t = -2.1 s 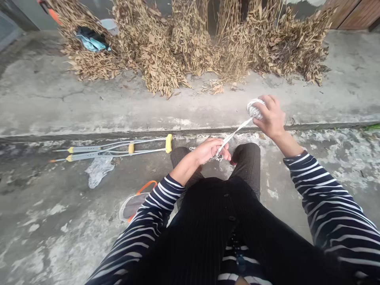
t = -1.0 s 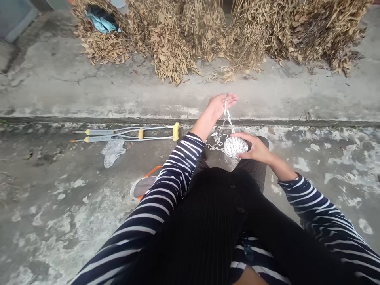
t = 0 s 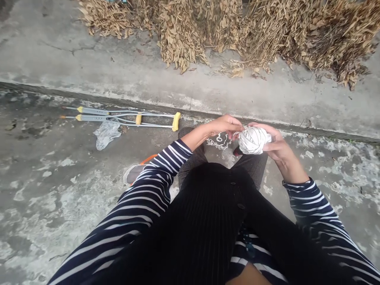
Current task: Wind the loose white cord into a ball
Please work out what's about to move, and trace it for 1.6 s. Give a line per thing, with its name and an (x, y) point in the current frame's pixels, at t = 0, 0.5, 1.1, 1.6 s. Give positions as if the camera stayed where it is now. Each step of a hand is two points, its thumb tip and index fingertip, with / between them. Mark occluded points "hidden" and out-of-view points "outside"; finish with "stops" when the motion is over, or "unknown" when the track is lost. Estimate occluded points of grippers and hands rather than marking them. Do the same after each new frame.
ball of white cord: (254, 140) (271, 127) (279, 98) (249, 116)
left hand: (245, 130)/(243, 134) (239, 130)/(235, 134) (243, 135)/(238, 139) (248, 127)/(244, 133)
right hand: (259, 148)/(253, 128) (279, 136)/(271, 113) (273, 106)/(287, 89) (242, 123)/(247, 110)

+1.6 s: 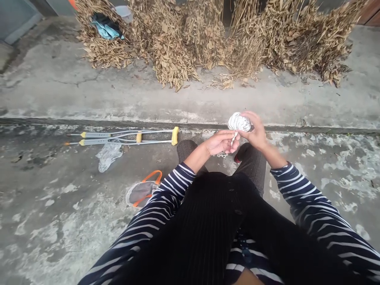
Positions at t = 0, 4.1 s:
ball of white cord: (239, 123) outside
left hand: (239, 133)/(237, 139) (230, 119)/(228, 117)
right hand: (234, 130)/(238, 118) (365, 69)/outside

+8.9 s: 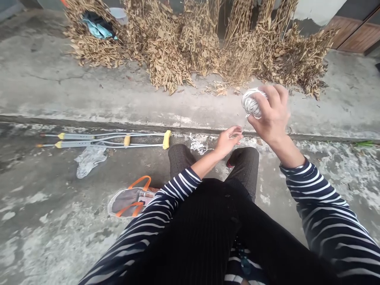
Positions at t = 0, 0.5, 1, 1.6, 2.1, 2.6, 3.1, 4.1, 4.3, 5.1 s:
ball of white cord: (254, 103) (249, 102) (252, 107) (241, 117) (230, 146) (236, 151) (249, 138) (265, 128) (262, 129) (255, 133)
left hand: (243, 135)/(242, 130) (245, 132)/(243, 132) (241, 138)/(238, 144) (234, 144)/(232, 151) (218, 87)/(225, 86) (221, 113)/(217, 116) (239, 134)/(238, 137) (232, 134)/(234, 125) (243, 133)/(243, 133) (229, 144)/(222, 147)
right hand: (249, 113)/(248, 95) (245, 111)/(244, 92) (244, 118)/(248, 101) (235, 127)/(237, 114) (228, 155)/(230, 130) (238, 162)/(236, 143) (256, 141)/(244, 125) (275, 133)/(266, 112) (272, 131)/(261, 116) (262, 139)/(258, 119)

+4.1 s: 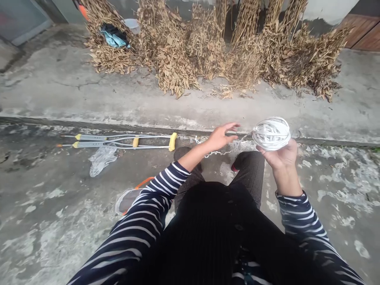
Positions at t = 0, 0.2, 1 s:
ball of white cord: (272, 133) (269, 134) (261, 138)
left hand: (237, 138)/(239, 129) (249, 137)/(248, 137) (234, 149)/(226, 152)
right hand: (283, 139)/(273, 116) (279, 136)/(267, 120) (268, 145)/(264, 124)

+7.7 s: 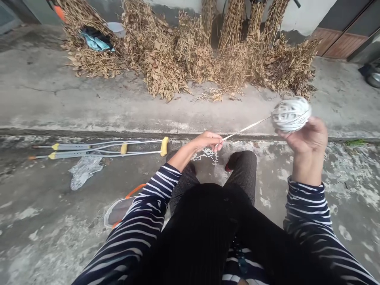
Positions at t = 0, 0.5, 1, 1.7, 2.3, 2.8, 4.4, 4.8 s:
ball of white cord: (291, 115) (363, 109) (353, 116) (256, 129) (256, 134) (246, 120) (231, 150) (270, 144)
left hand: (224, 143)/(222, 147) (203, 126)/(201, 127) (189, 114)/(192, 109) (241, 136)/(240, 139) (232, 141)/(233, 143) (225, 147)/(223, 151) (203, 149)/(200, 152) (191, 126)/(189, 129)

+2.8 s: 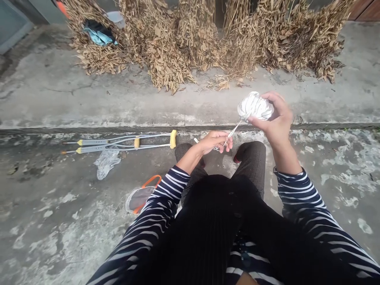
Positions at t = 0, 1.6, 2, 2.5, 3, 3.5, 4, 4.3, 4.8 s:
ball of white cord: (255, 108) (240, 142) (284, 134) (335, 148) (325, 138) (303, 137) (268, 143) (260, 150) (258, 143)
left hand: (232, 140)/(230, 143) (209, 141)/(206, 144) (196, 117)/(194, 121) (187, 87)/(189, 92) (216, 53)/(219, 59) (206, 132)/(207, 130) (253, 140)/(253, 138) (241, 130)/(232, 138) (233, 152)/(236, 151)
right hand: (247, 117)/(257, 99) (237, 148)/(235, 137) (277, 141)/(283, 125) unknown

